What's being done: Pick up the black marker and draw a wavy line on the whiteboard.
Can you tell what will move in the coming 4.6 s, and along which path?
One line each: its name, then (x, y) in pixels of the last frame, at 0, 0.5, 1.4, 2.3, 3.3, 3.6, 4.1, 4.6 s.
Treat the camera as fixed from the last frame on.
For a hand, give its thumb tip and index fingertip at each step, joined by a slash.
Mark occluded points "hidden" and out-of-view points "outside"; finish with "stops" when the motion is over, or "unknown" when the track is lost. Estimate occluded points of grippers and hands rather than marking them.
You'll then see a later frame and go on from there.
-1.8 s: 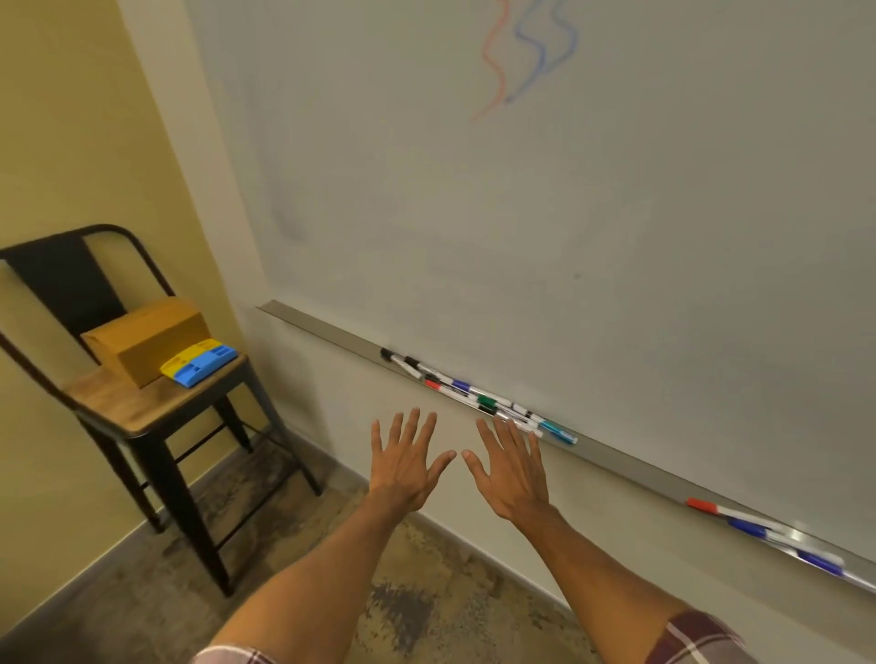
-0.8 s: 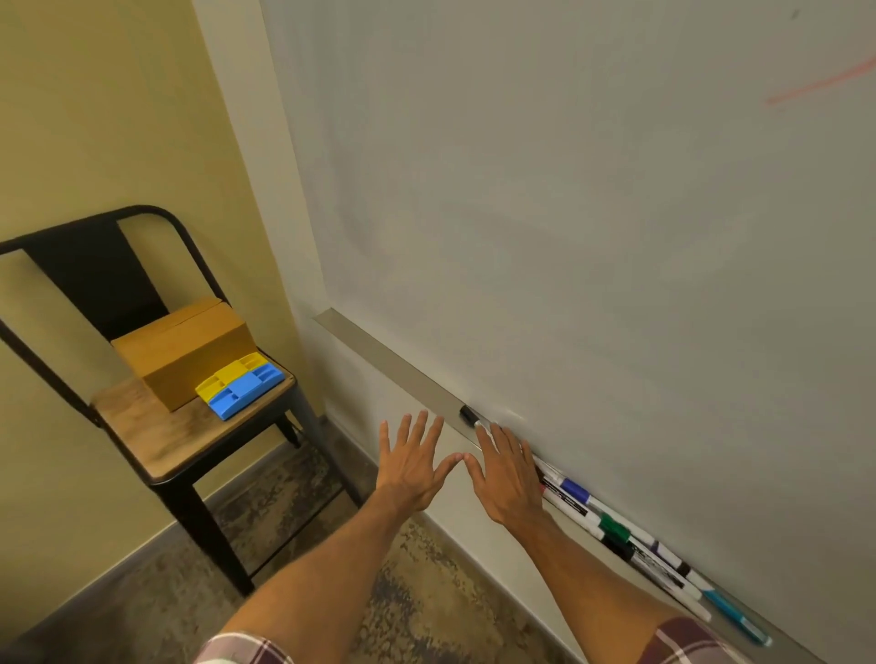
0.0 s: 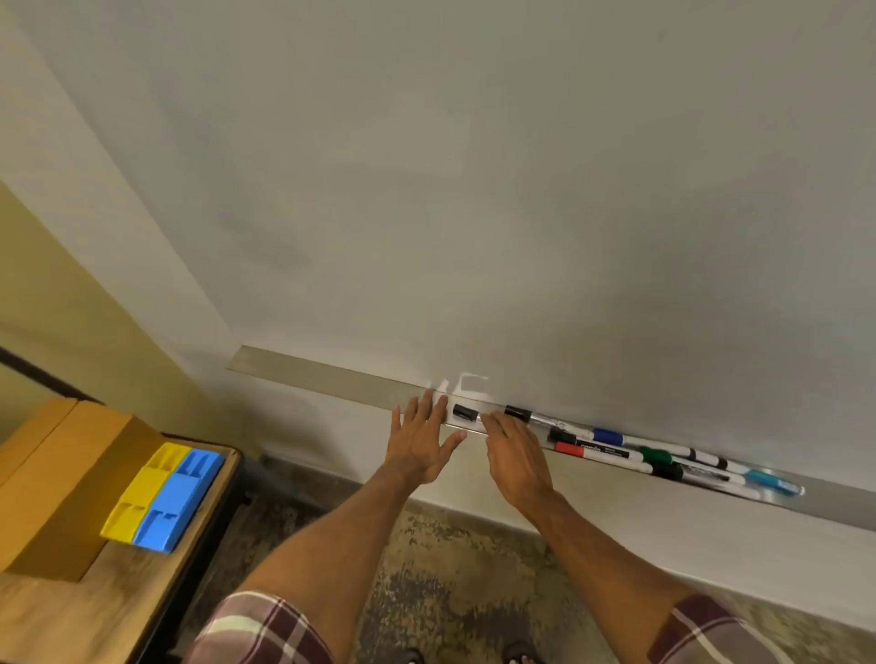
black marker: (490, 419) (491, 429) (553, 425) (690, 322) outside outside outside (854, 55)
black marker cap: (465, 412) (463, 423) (523, 418) (612, 312) outside outside outside outside
left hand: (460, 429)/(440, 392) (456, 434)/(450, 400) (519, 417)/(520, 410) (630, 326)/(627, 274) outside outside outside outside
right hand: (493, 454)/(486, 422) (492, 439)/(481, 415) (529, 425)/(530, 416) (697, 335)/(691, 324) unknown

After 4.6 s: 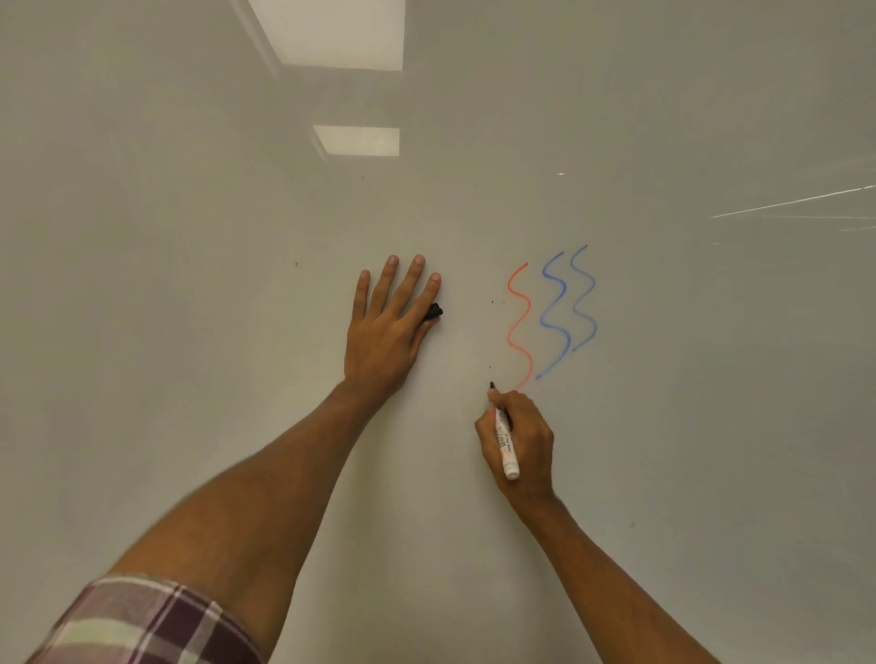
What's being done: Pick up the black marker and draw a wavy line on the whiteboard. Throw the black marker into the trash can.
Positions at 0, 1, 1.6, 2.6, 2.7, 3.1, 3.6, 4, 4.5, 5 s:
black marker: (504, 433) (525, 525) (570, 606) outside outside outside outside outside outside outside
black marker cap: (433, 312) (461, 509) (524, 586) outside outside outside outside outside outside hidden
left hand: (432, 313)/(429, 273) (460, 512)/(464, 472) (510, 592)/(527, 547) outside outside outside outside outside outside outside
right hand: (495, 409)/(491, 401) (520, 532)/(518, 503) (566, 616)/(554, 587) outside outside outside outside outside outside outside

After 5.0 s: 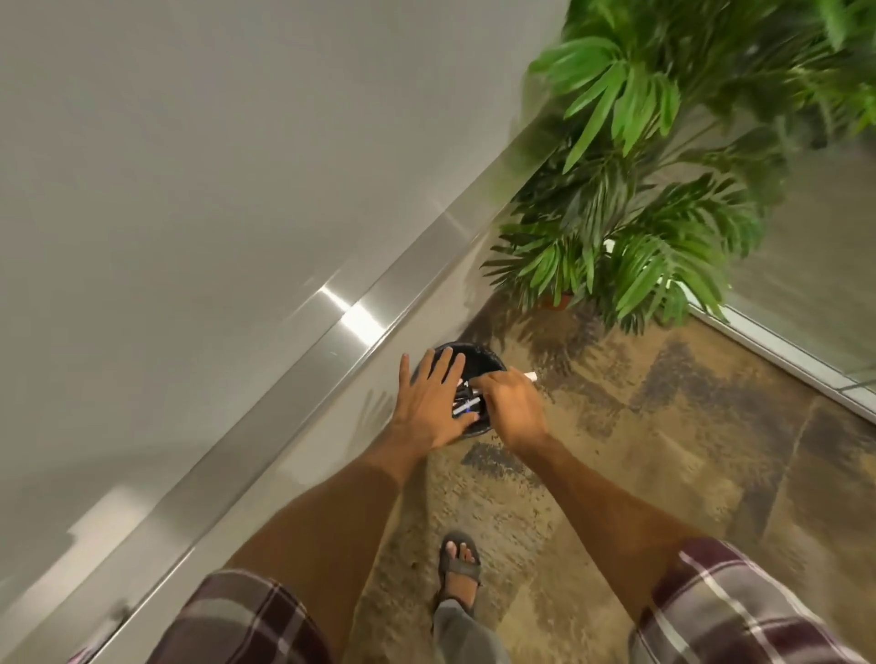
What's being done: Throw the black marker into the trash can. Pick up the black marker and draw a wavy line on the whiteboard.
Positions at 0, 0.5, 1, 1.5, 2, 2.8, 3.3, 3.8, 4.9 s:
black marker: (498, 381) (474, 379) hidden hidden hidden hidden hidden hidden hidden
left hand: (478, 407)/(458, 348) (466, 393)/(445, 343) (460, 410)/(438, 353) (409, 500)/(381, 414) (274, 627)/(240, 545) outside unknown
right hand: (489, 404)/(473, 389) (500, 374)/(481, 357) (480, 399)/(475, 374) (405, 488)/(420, 421) outside/(282, 521) unknown

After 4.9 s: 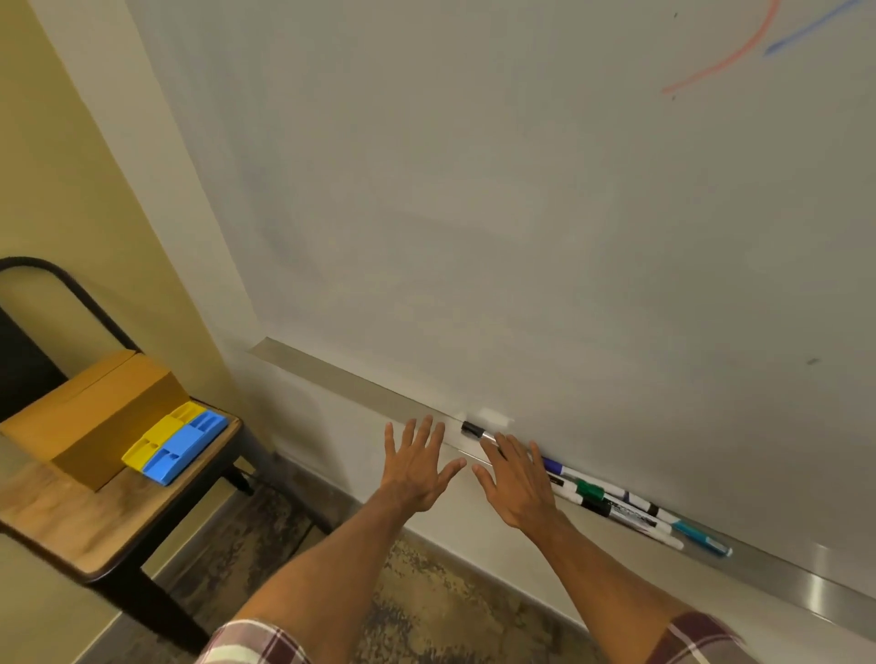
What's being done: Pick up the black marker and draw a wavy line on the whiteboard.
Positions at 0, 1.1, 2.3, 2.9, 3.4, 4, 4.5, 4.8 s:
black marker: (493, 441) (455, 444) (504, 452) (544, 471) (601, 256) outside outside outside
black marker cap: (472, 430) (430, 430) (477, 439) (490, 429) (526, 234) outside outside outside
left hand: (461, 456)/(439, 417) (419, 430)/(419, 405) (467, 432)/(474, 433) (480, 439)/(483, 420) (512, 235)/(530, 189) outside outside outside
right hand: (476, 463)/(484, 437) (440, 451)/(439, 419) (474, 440)/(474, 434) (513, 457)/(528, 445) (578, 259)/(582, 234) outside outside outside

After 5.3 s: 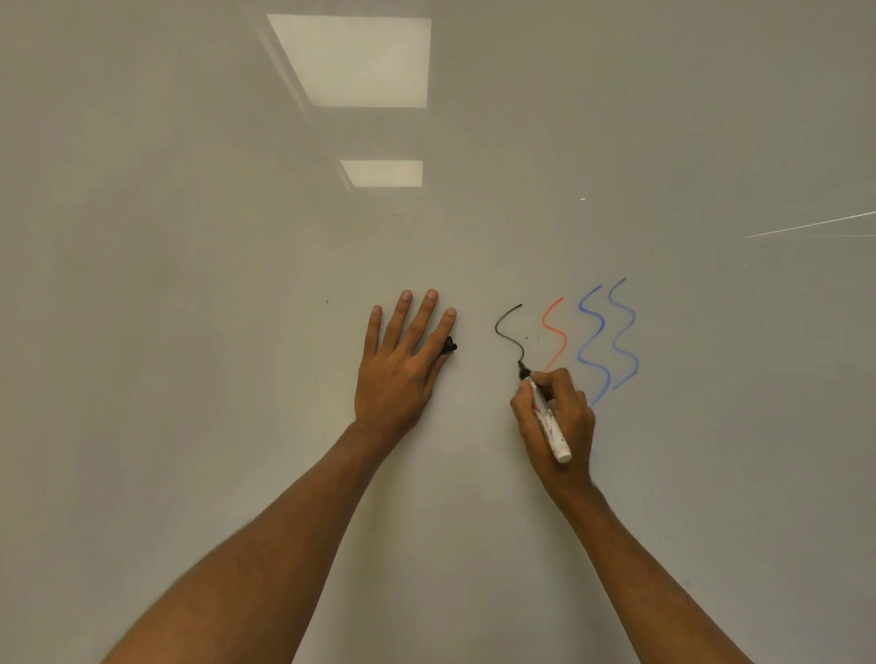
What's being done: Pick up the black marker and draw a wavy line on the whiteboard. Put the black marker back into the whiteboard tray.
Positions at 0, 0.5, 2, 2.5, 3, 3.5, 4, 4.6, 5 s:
black marker: (545, 413) (539, 511) (500, 651) outside outside outside outside outside outside
black marker cap: (448, 345) (446, 349) (454, 651) outside outside outside outside outside outside
left hand: (445, 347)/(443, 306) (444, 351)/(445, 312) outside/(448, 617) outside outside outside outside outside outside
right hand: (529, 384)/(532, 390) (525, 479)/(530, 493) outside/(474, 649) outside outside outside outside outside outside

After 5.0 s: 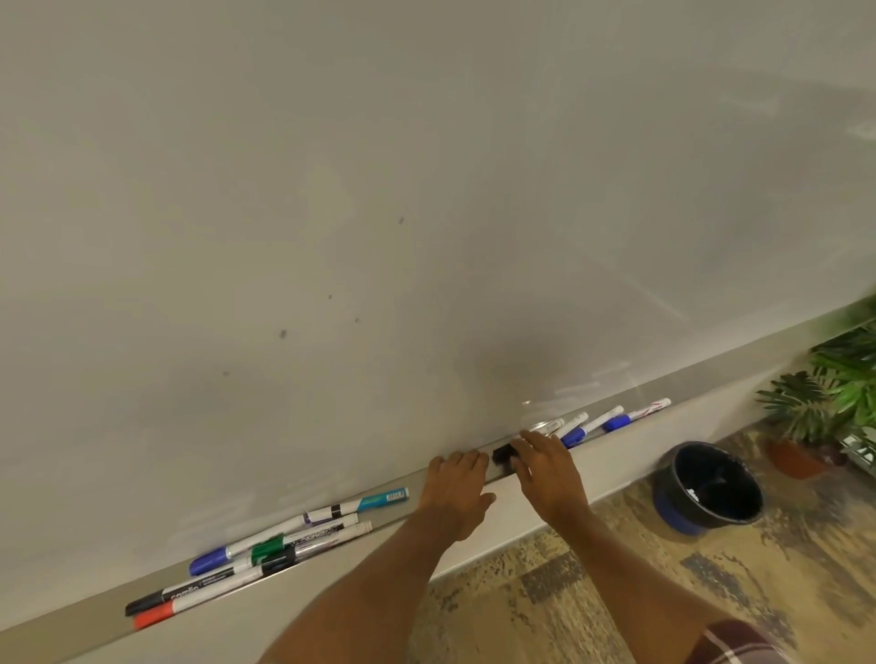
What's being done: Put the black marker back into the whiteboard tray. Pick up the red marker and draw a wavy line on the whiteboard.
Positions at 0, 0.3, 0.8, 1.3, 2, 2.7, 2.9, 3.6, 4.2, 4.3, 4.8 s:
red marker: (197, 596) (197, 596) (197, 596) (197, 596) (197, 596) (115, 626) (105, 626) (62, 613) (33, 611) (35, 585) outside
red marker cap: (153, 615) (153, 615) (153, 615) (153, 615) (153, 615) (49, 660) (34, 660) outside outside outside outside
left hand: (492, 486)/(484, 446) (457, 494)/(444, 455) (324, 584)/(302, 526) outside/(143, 584) outside/(27, 636) outside/(21, 640) outside/(23, 654) outside outside outside outside
right hand: (515, 464)/(516, 448) (469, 475)/(480, 464) (333, 563)/(367, 526) (177, 636)/(236, 587) outside outside/(37, 636) outside/(25, 641) outside outside outside outside

